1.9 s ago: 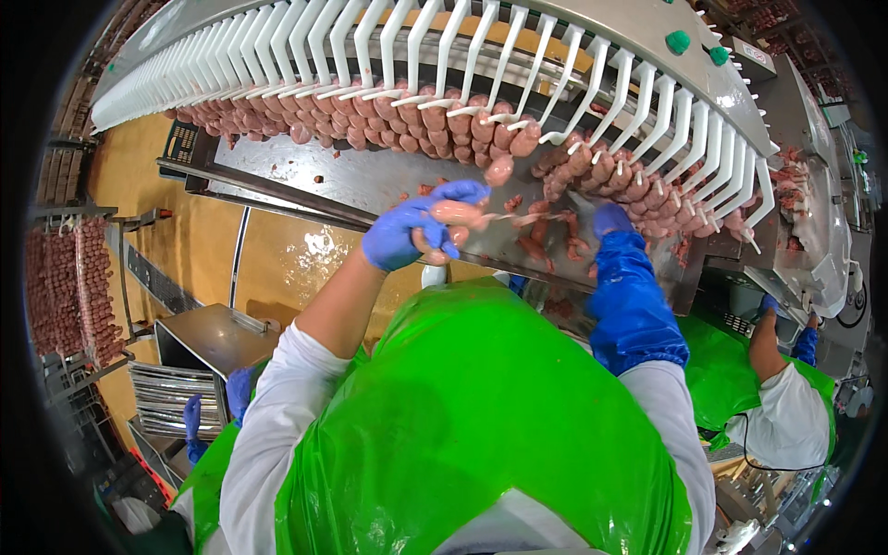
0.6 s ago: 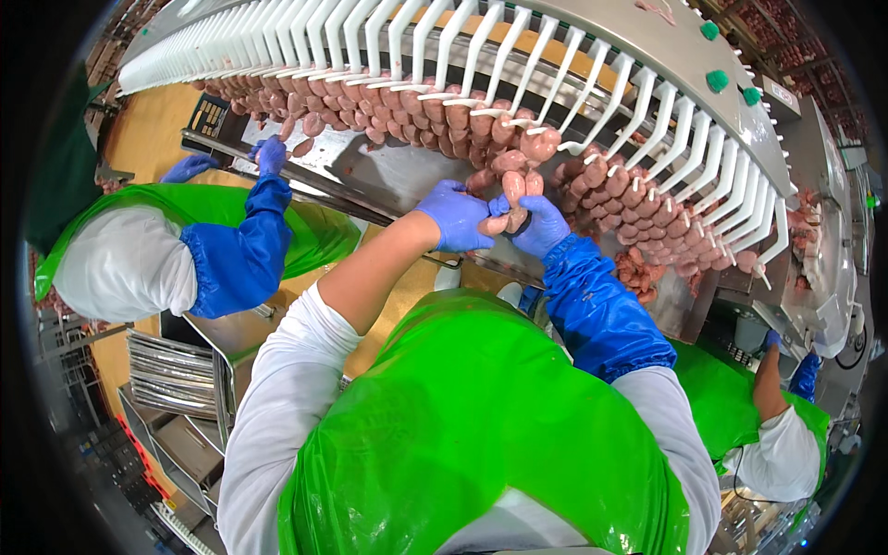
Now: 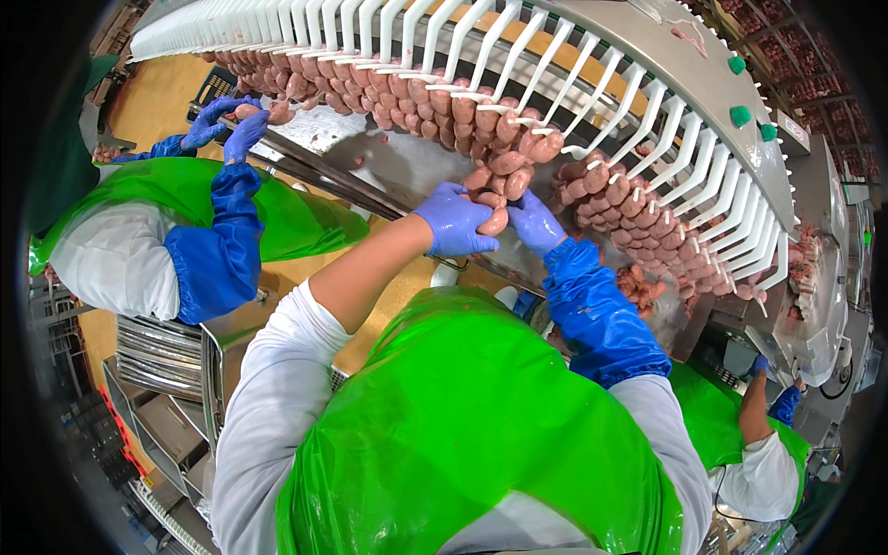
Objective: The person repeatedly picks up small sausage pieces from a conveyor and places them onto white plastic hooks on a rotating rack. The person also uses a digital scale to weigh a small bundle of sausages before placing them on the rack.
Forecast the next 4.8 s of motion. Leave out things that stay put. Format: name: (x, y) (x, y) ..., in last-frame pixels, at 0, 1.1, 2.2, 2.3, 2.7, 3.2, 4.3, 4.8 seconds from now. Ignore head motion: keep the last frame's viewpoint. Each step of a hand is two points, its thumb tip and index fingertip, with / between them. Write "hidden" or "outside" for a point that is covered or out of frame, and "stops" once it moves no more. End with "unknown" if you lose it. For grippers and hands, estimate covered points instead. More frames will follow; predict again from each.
string of linked sausages: (499, 197) (546, 258) (571, 207) (547, 212) (561, 213) (560, 220) hidden hidden
pile of sausage meat scraps: (638, 289) (638, 289) (638, 289) (638, 289) (638, 289) (638, 289) (608, 285) (610, 297)
left hand: (490, 249)/(494, 227) (538, 265)/(535, 253) (560, 225)/(559, 237) (540, 228)/(533, 226) (541, 238)/(536, 212) (540, 243)/(533, 219) (603, 296)/(599, 266) (570, 273)/(582, 244)
right hand: (499, 203)/(492, 183) (551, 286)/(553, 273) (571, 205)/(569, 188) (558, 197)/(555, 182) (548, 234)/(545, 235) (563, 221)/(543, 207) (624, 292)/(625, 286) (700, 292)/(703, 298)

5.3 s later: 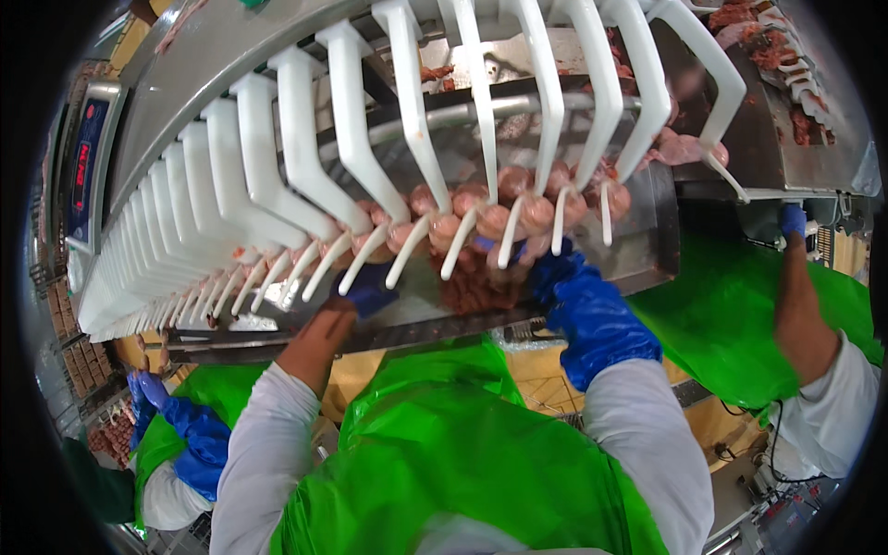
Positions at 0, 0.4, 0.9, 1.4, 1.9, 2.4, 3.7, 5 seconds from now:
pile of sausage meat scraps: (483, 284) (485, 301) (471, 301) (512, 375) (567, 397) stops
string of linked sausages: hidden hidden hidden hidden hidden (668, 136) (619, 317) (651, 329)
left hand: (399, 280)/(388, 256) (506, 279)/(503, 250) (447, 307)/(429, 266) (475, 384)/(493, 315) (366, 305)/(362, 256) (310, 339)/(304, 304) (581, 331)/(581, 323) (641, 420)/(649, 386)
right hand: (519, 219)/(524, 206) (522, 222)/(516, 213) (521, 267)/(532, 257) (529, 327)/(506, 305) (635, 299)/(633, 283) (640, 150)/(659, 127) (635, 335)/(621, 318) (573, 356)/(560, 316)

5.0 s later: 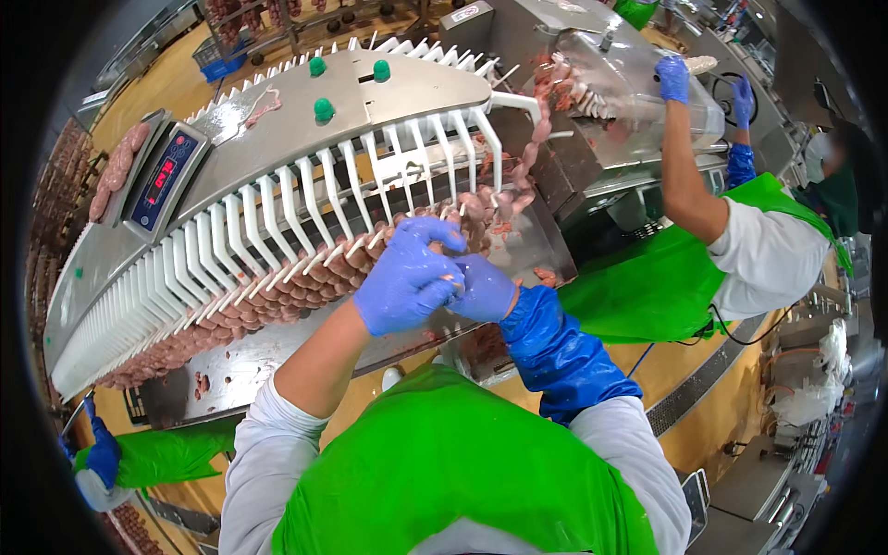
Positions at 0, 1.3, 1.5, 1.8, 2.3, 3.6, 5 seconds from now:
string of linked sausages: (458, 257) (450, 306) (442, 318) (455, 340) (459, 320) (473, 207) (495, 290)
left hand: (460, 292)/(459, 276) (451, 343)/(464, 325) (438, 325)/(452, 325) (436, 349)/(443, 347) (451, 341)/(454, 341) (447, 300)/(447, 277) (425, 269)/(409, 251)
right hand: (432, 296)/(420, 278) (437, 328)/(446, 309) (438, 329)/(436, 305) (468, 325)/(454, 300) (474, 316)/(457, 286) (451, 223)/(453, 214) (547, 297)/(532, 275)

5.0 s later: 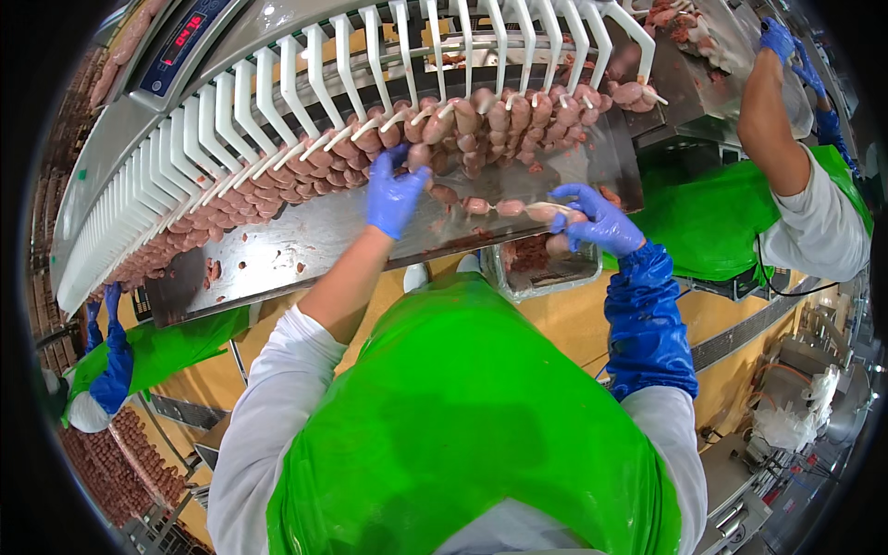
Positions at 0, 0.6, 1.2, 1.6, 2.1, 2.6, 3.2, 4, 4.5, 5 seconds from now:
string of linked sausages: (508, 208) (502, 215) (461, 224) (453, 188) (455, 189) (491, 195) (474, 230) (484, 194) (418, 203) (454, 192)
left hand: (428, 169)/(413, 146) (480, 225)/(482, 232) (448, 236)/(455, 230) (438, 192)/(456, 196) (439, 201)/(464, 219) (480, 221)/(486, 235) (445, 250)/(434, 252) (453, 221)/(444, 233) (425, 215)/(419, 227) (488, 231)/(484, 230)
right hand: (567, 231)/(554, 201) (540, 232)/(529, 219) (540, 192)/(526, 185) (474, 216)/(461, 194) (483, 201)/(475, 187) (537, 143)/(526, 141) (515, 197)/(519, 192) (537, 152)/(532, 159) (540, 172)/(538, 168) (509, 208)/(506, 205)

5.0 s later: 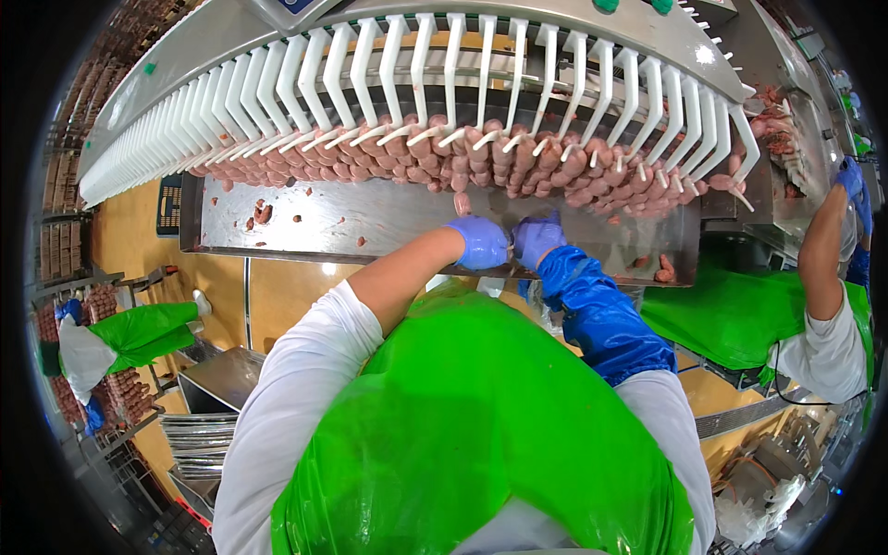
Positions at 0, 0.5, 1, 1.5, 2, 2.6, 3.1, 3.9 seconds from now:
string of linked sausages: (465, 211) (461, 224) (470, 226) (422, 248) (343, 202) (452, 194) (451, 209) (524, 189)
left hand: (486, 260)/(483, 258) (469, 255)/(456, 269) (485, 238)/(484, 209) (389, 256)/(391, 267) (346, 215)/(361, 234) (442, 222)/(437, 200) (433, 250)/(428, 230) (487, 210)/(493, 190)
right hand: (518, 241)/(517, 237) (607, 231)/(614, 226) (489, 236)/(484, 233) (532, 239)/(540, 230) (545, 226)/(546, 210) (442, 215)/(441, 205) (444, 215)/(429, 207) (505, 199)/(515, 183)

